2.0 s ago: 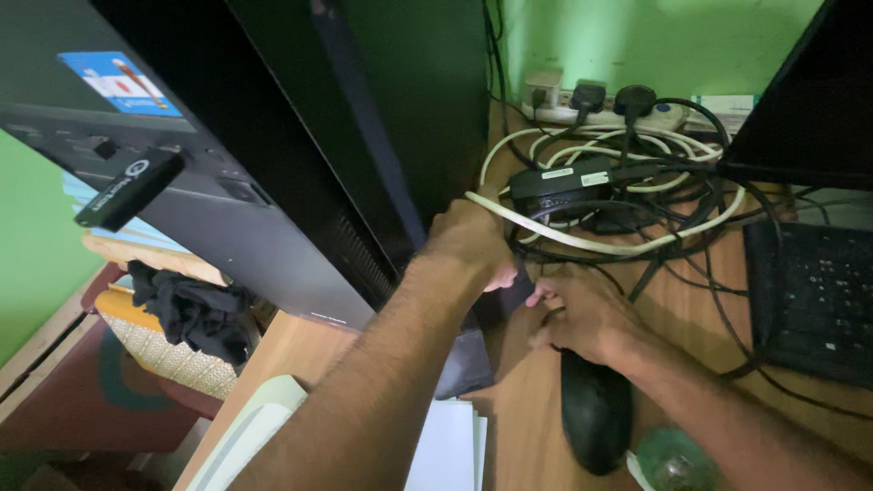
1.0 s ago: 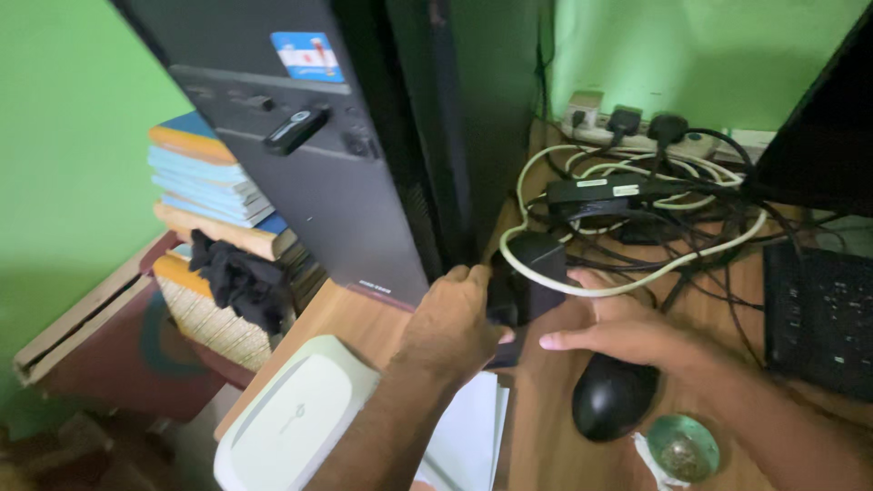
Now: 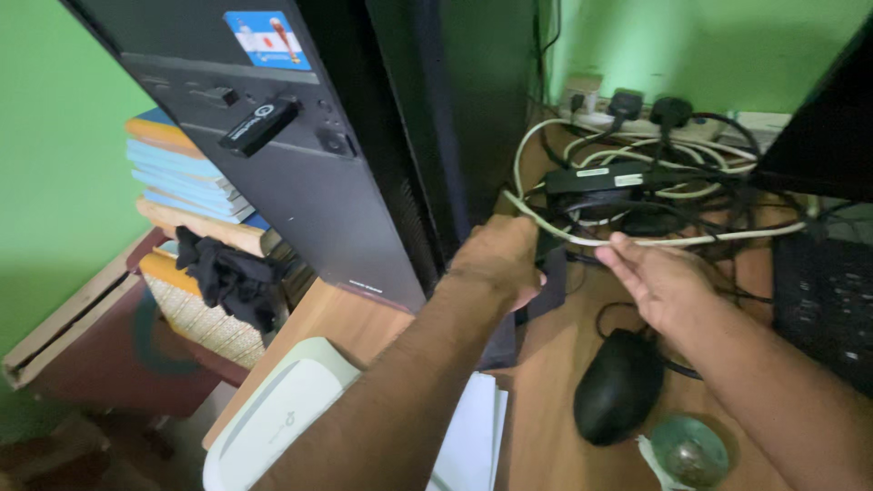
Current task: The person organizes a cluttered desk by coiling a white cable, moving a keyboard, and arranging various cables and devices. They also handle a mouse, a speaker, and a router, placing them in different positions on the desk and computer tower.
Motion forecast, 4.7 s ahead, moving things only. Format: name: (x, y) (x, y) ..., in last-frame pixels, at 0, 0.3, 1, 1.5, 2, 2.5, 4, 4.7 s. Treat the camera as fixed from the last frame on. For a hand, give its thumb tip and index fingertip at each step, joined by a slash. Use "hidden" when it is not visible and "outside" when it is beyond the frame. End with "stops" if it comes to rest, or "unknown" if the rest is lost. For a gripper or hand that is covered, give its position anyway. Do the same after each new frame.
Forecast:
small black cube speaker: (548, 280) (560, 281) (558, 277) (535, 287) (532, 289) (537, 287) (567, 293) (567, 293)
small black cube speaker: (501, 341) (501, 341) (501, 341) (483, 332) (492, 318) (496, 311) (480, 293) (480, 293)
white power cable: (628, 243) (648, 246) (689, 291) stops
black wired mouse: (618, 386) (618, 386) (618, 386) (618, 386) (618, 386) (618, 386) (616, 405) (642, 410)
folded white papers: (473, 436) (473, 436) (473, 436) (473, 436) (473, 436) (473, 436) (516, 445) (563, 358)
left hand: (535, 282)/(523, 250) (538, 284)/(535, 257) (568, 293)/(527, 235) (483, 350)/(468, 290) (480, 322)/(458, 308) (488, 318)/(461, 296) (510, 459)/(468, 400) (553, 354)/(537, 348)
right hand: (622, 239)/(621, 237) (636, 246)/(646, 245) (582, 272)/(576, 251) (549, 305)/(549, 261) (560, 308)/(563, 272) (566, 322)/(569, 294) (575, 487)/(567, 413) (641, 408)/(639, 357)

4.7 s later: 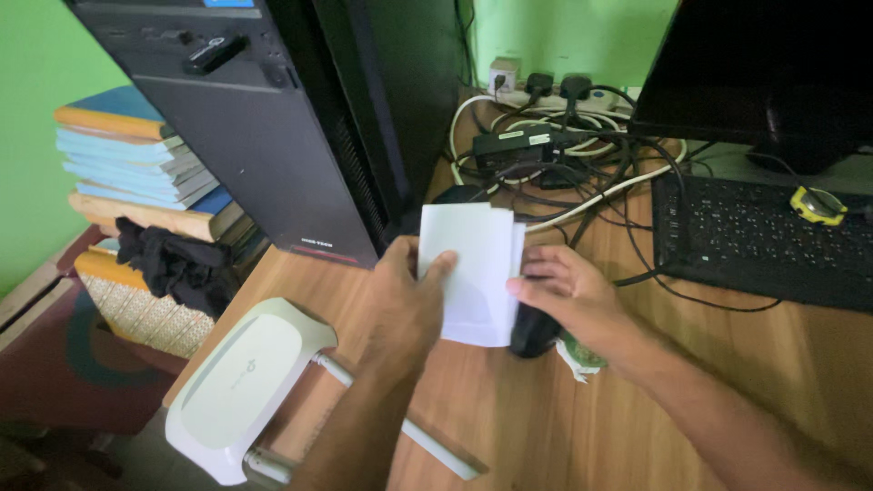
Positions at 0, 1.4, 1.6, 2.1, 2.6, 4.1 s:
folded white papers: (469, 273) outside outside outside outside outside
left hand: (449, 256)/(440, 256) outside (837, 379)/(829, 369) outside/(844, 387) outside outside
right hand: (516, 287)/(521, 259) outside outside outside outside outside

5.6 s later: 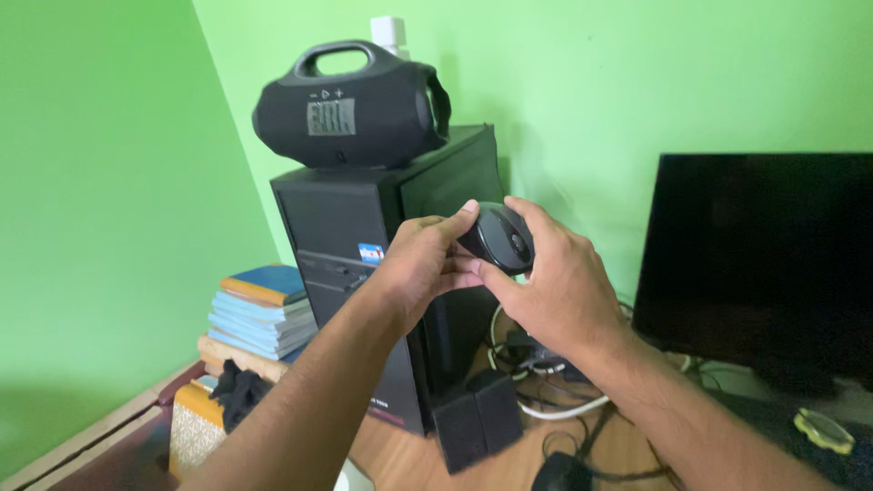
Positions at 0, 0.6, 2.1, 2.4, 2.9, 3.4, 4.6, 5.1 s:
dark grey wireless mouse: (498, 236) (443, 174) (370, 136) (376, 111) (461, 65) (541, 56) (552, 81) (547, 84)
black portable boombox speaker: (352, 115) (352, 115) (325, 117) (326, 106) (397, 70) (471, 70) (490, 90) (488, 92)
left hand: (470, 202)/(480, 239) (373, 137)/(376, 152) (292, 99)/(278, 123) (296, 91)/(276, 111) (369, 53)/(361, 80) (446, 64)/(418, 92) (473, 86)/(425, 114) (483, 94)/(459, 106)
right hand: (481, 268)/(511, 201) (437, 204)/(473, 157) (390, 155)/(392, 133) (398, 130)/(398, 110) (490, 71)/(483, 66) (564, 52)/(559, 51) (569, 78)/(566, 80) (565, 84)/(563, 84)

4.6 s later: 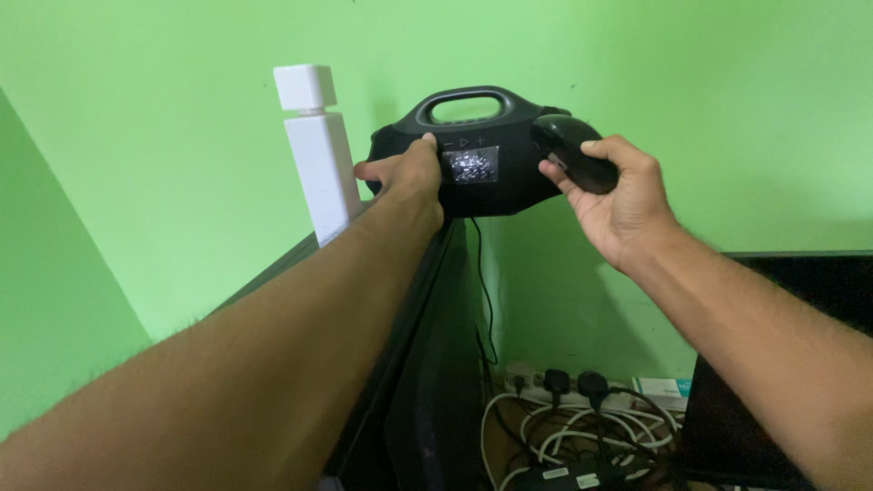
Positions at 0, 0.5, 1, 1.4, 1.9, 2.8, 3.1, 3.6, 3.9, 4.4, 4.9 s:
dark grey wireless mouse: (574, 151) (567, 156) (559, 161) (558, 159) (566, 160) (494, 149) (477, 151) (465, 179) (445, 181) (262, 285) (248, 301)
black portable boombox speaker: (471, 161) (467, 162) (462, 168) (465, 168) (475, 169) (416, 157) (401, 162) (390, 170) (396, 154) stops
left hand: (427, 141)/(353, 179) (442, 152)/(404, 165) (282, 222)/(287, 234) (221, 127)/(272, 167) (273, 107)/(370, 150) (198, 89)/(318, 136) (181, 100)/(301, 148) (194, 100)/(288, 162) (244, 145)/(266, 201) (259, 224)/(268, 259) (253, 256)/(250, 270)
right hand: (590, 142)/(579, 141) (582, 149)/(575, 147) (573, 155)/(555, 151) (575, 149)/(555, 146) (581, 152)/(565, 149) (505, 142)/(497, 142) (480, 146)/(475, 145) (467, 175)/(481, 157) (428, 194)/(467, 164) (196, 341)/(283, 257) (234, 364)/(271, 269)

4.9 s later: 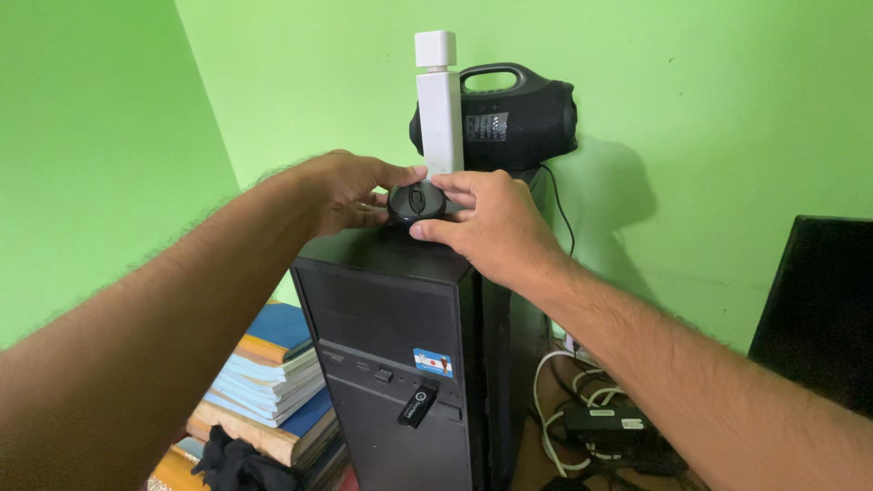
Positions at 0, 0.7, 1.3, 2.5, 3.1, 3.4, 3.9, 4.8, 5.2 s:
dark grey wireless mouse: (416, 203) (403, 205) (409, 195) (469, 213) stops
left hand: (420, 172)/(409, 187) (410, 217)/(392, 184) (415, 210)/(391, 189) outside outside outside outside outside/(702, 390) outside
right hand: (418, 234)/(437, 179) (469, 216)/(472, 199) (488, 223)/(490, 209) (741, 422)/(738, 393) outside outside outside outside/(700, 428) outside

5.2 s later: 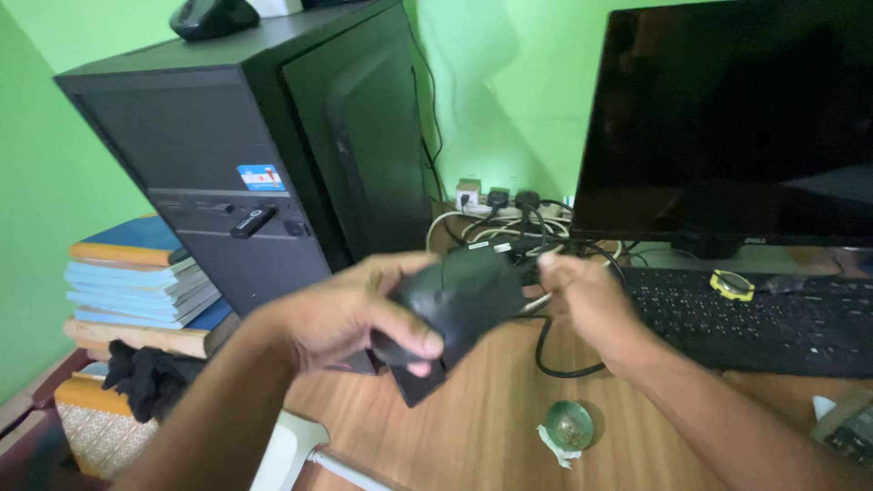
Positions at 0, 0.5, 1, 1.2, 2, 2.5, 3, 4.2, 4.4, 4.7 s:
small black cube speaker: (461, 311) (461, 311) (461, 311) (461, 311) (449, 324) (451, 307) (448, 316) (456, 331) stops
black wired mouse: (453, 306) (523, 337) (501, 335) (504, 332) (521, 346) (502, 304) (494, 299) (486, 291) (500, 322) (500, 322)
left hand: (439, 351)/(475, 293) (511, 381)/(529, 341) (500, 368)/(505, 333) (508, 367)/(501, 339) (469, 309)/(480, 307) (446, 281)/(449, 286) (437, 284)/(438, 288) (476, 302)/(478, 295) (492, 309)/(471, 301) (476, 301)/(464, 286)
right hand: (548, 264)/(550, 293) (707, 140)/(727, 193) (532, 325)/(554, 292) (511, 332)/(527, 301) (513, 350)/(519, 328) (494, 328)/(497, 297) (488, 317)/(491, 291) (478, 303)/(485, 276) (501, 296)/(495, 280) (493, 289)/(484, 287)

